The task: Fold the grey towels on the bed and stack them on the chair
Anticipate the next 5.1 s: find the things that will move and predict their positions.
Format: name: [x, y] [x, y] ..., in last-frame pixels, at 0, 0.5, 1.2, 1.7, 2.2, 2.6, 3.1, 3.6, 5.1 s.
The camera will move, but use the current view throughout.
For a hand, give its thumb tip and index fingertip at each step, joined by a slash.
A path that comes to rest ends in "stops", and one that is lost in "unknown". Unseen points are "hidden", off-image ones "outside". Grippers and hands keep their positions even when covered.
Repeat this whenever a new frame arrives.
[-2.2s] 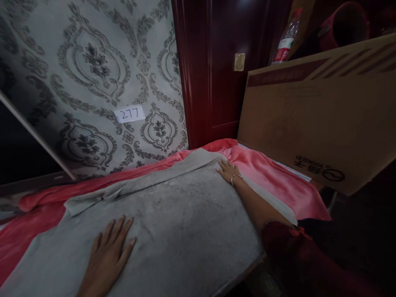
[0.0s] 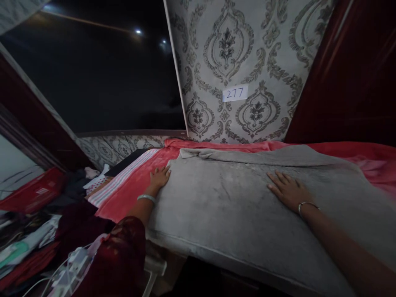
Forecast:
left hand: [170, 170]/[168, 166] [208, 214]/[206, 195] [172, 202]/[174, 191] [180, 233]/[182, 236] [217, 181]/[218, 167] [219, 179]/[218, 169] [218, 176]/[217, 167] [217, 174]/[216, 166] [215, 174]/[215, 166]
right hand: [267, 185]/[267, 175] [273, 187]/[270, 176] [272, 185]/[271, 176] [271, 185]/[272, 176] [271, 184]/[270, 175] [269, 183]/[268, 174] [335, 194]/[342, 186] [351, 215]/[352, 200] [291, 172]/[293, 164]

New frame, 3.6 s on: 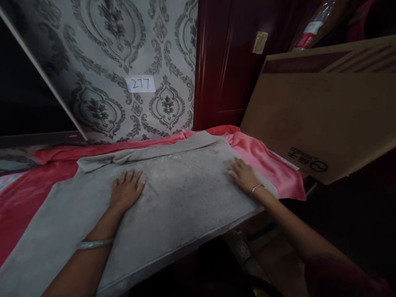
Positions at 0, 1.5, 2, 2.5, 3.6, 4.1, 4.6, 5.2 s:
left hand: [142, 182]/[141, 172] [140, 182]/[139, 174] [141, 183]/[140, 174] [143, 183]/[142, 174] [138, 272]/[143, 243] [140, 263]/[154, 243] [133, 267]/[153, 249] [125, 271]/[136, 258]
right hand: [229, 173]/[228, 164] [201, 157]/[201, 150] [226, 153]/[226, 149] [227, 176]/[226, 167] [229, 224]/[220, 205] [227, 222]/[214, 214] [230, 222]/[218, 221] [232, 213]/[224, 207]

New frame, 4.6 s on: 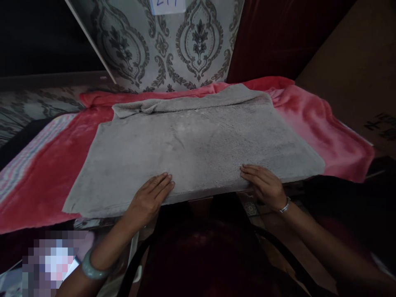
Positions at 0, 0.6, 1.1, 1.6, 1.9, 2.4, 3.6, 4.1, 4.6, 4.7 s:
grey towel with woven stripe and white tag: [191, 150] [191, 150] [191, 150] [191, 150] [191, 150] [191, 150] [180, 155] [192, 146] [204, 150] [204, 154]
left hand: [160, 191]/[175, 183] [154, 191]/[162, 186] [171, 175]/[178, 157] [169, 175]/[176, 156] [169, 175]/[176, 157] [157, 182]/[159, 162] [76, 183]/[77, 187] [153, 134]/[152, 137] [192, 173]/[191, 164] [192, 178]/[193, 169]
right hand: [251, 178]/[238, 175] [256, 171]/[248, 164] [243, 157]/[240, 143] [280, 155]/[280, 146] [268, 146]/[269, 135] unknown

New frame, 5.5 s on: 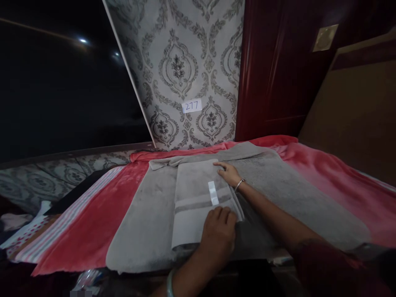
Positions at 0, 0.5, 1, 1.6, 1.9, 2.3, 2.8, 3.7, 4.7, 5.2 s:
grey towel with woven stripe and white tag: [223, 196] [226, 197] [229, 193] [233, 196] [234, 196] [235, 197] [229, 196] [226, 198] [226, 198] [223, 198]
left hand: [226, 224]/[234, 220] [238, 229]/[243, 226] [240, 231]/[246, 224] [243, 234]/[249, 230] [244, 232]/[250, 228] [247, 236]/[251, 235] [219, 201]/[222, 191] [210, 194]/[209, 180] [198, 187]/[198, 179] [189, 181]/[185, 176]
right hand: [217, 174]/[211, 166] [224, 176]/[219, 169] [227, 175]/[224, 168] [229, 175]/[225, 168] [229, 175]/[225, 169] [229, 175]/[225, 169] [227, 175]/[224, 169] [224, 166]/[218, 160] [213, 175]/[214, 166] [214, 175]/[214, 167]

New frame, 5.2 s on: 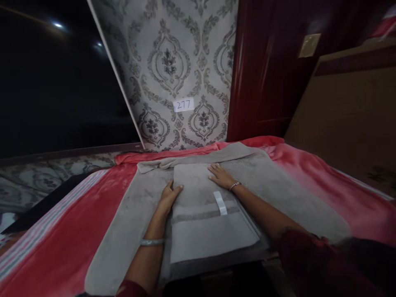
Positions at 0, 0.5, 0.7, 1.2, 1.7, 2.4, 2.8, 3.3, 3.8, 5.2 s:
grey towel with woven stripe and white tag: [218, 202] [215, 198] [208, 201] [205, 208] [205, 208] [205, 208] [205, 208] [205, 208] [207, 210] [190, 210]
left hand: [182, 185]/[178, 179] [181, 175]/[176, 158] [161, 178]/[156, 161] [163, 196]/[160, 183] [199, 234]/[201, 209] [203, 236]/[200, 207] [201, 231]/[199, 205] [206, 234]/[211, 214] [206, 234]/[211, 215] [172, 185]/[168, 185]
right hand: [208, 177]/[207, 169] [209, 178]/[207, 168] [199, 185]/[196, 173] [195, 193]/[192, 182] [188, 181]/[187, 172] [193, 180]/[191, 172] [251, 192]/[247, 180] [271, 199]/[270, 193] [274, 201]/[267, 198] [210, 194]/[206, 184]

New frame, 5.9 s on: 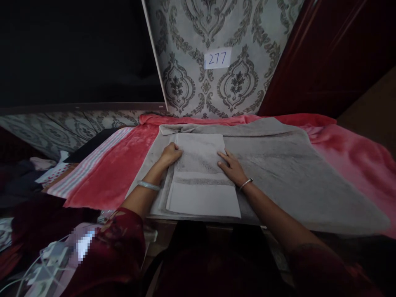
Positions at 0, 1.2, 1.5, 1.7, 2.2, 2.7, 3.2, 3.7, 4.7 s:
left hand: [180, 152]/[178, 149] [186, 165]/[177, 165] [182, 165]/[174, 167] [176, 166]/[172, 166] [174, 173]/[175, 159] [193, 170]/[193, 155] [194, 153]/[192, 143] [193, 141]/[191, 138] [198, 160]/[196, 147]
right hand: [217, 163]/[216, 153] [215, 165]/[215, 156] [215, 165]/[215, 156] [215, 165]/[214, 156] [204, 184]/[203, 167] [205, 154]/[204, 143] [204, 156]/[203, 145] [204, 156]/[203, 145] [209, 151]/[206, 144]

